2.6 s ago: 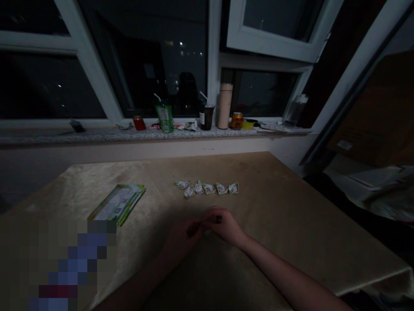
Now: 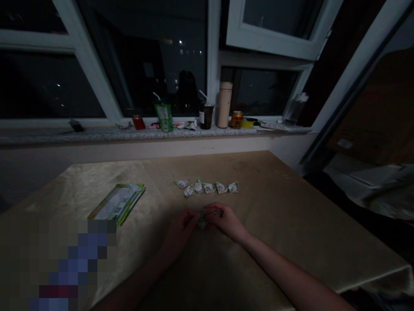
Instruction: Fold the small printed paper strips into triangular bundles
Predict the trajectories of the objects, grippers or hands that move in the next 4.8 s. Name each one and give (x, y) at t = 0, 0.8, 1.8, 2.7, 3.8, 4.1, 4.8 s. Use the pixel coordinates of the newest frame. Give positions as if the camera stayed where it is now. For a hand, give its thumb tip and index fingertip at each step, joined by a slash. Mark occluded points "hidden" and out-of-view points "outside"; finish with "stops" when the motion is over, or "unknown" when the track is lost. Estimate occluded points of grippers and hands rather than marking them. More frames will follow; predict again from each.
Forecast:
left hand: (199, 216)/(199, 221) (201, 225)/(207, 216) (194, 223)/(203, 221) (201, 225)/(202, 218) (202, 225)/(203, 226) (202, 224)/(203, 226) (199, 221)/(202, 225)
right hand: (204, 218)/(204, 213) (206, 222)/(205, 221) (213, 220)/(210, 222) (208, 216)/(206, 221) (203, 227)/(207, 229) (203, 225)/(206, 227) (206, 219)/(207, 226)

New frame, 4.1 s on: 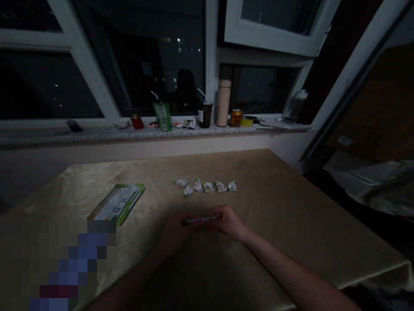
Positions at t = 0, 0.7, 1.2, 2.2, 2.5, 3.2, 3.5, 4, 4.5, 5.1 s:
left hand: (202, 223)/(203, 225) (199, 221)/(202, 224) (194, 212)/(201, 221) (202, 222)/(203, 223) (199, 220)/(202, 223) (200, 221)/(203, 224) (199, 222)/(203, 224) (201, 222)/(203, 222) (204, 227)/(207, 218) (200, 218)/(202, 227)
right hand: (202, 224)/(206, 226) (205, 218)/(207, 225) (206, 217)/(207, 220) (203, 226)/(198, 215) (204, 224)/(201, 213) (207, 222)/(205, 227) (208, 223)/(211, 229) (208, 223)/(212, 226) (211, 220)/(212, 218) (201, 223)/(206, 222)

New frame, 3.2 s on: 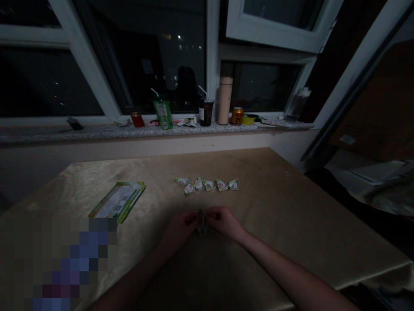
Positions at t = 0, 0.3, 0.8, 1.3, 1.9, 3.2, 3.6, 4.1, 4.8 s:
folded green and white printed paper: (202, 223) (202, 223) (202, 222) (206, 215) (202, 218) (202, 215) (203, 218) (202, 219) (206, 221)
right hand: (207, 220)/(206, 226) (208, 222)/(211, 227) (209, 221)/(212, 224) (212, 218)/(213, 216) (201, 221)/(207, 220) (206, 209)/(206, 215) (208, 208)/(208, 219) (206, 212)/(205, 219) (207, 214)/(203, 218)

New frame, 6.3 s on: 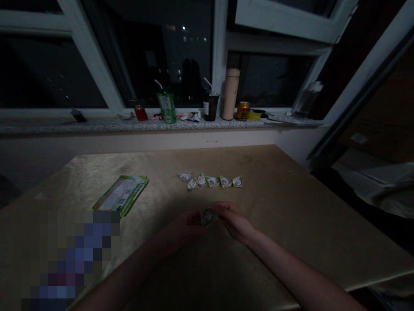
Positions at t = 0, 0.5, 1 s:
left hand: (208, 233)/(214, 222) (203, 235)/(211, 223) (199, 221)/(206, 211)

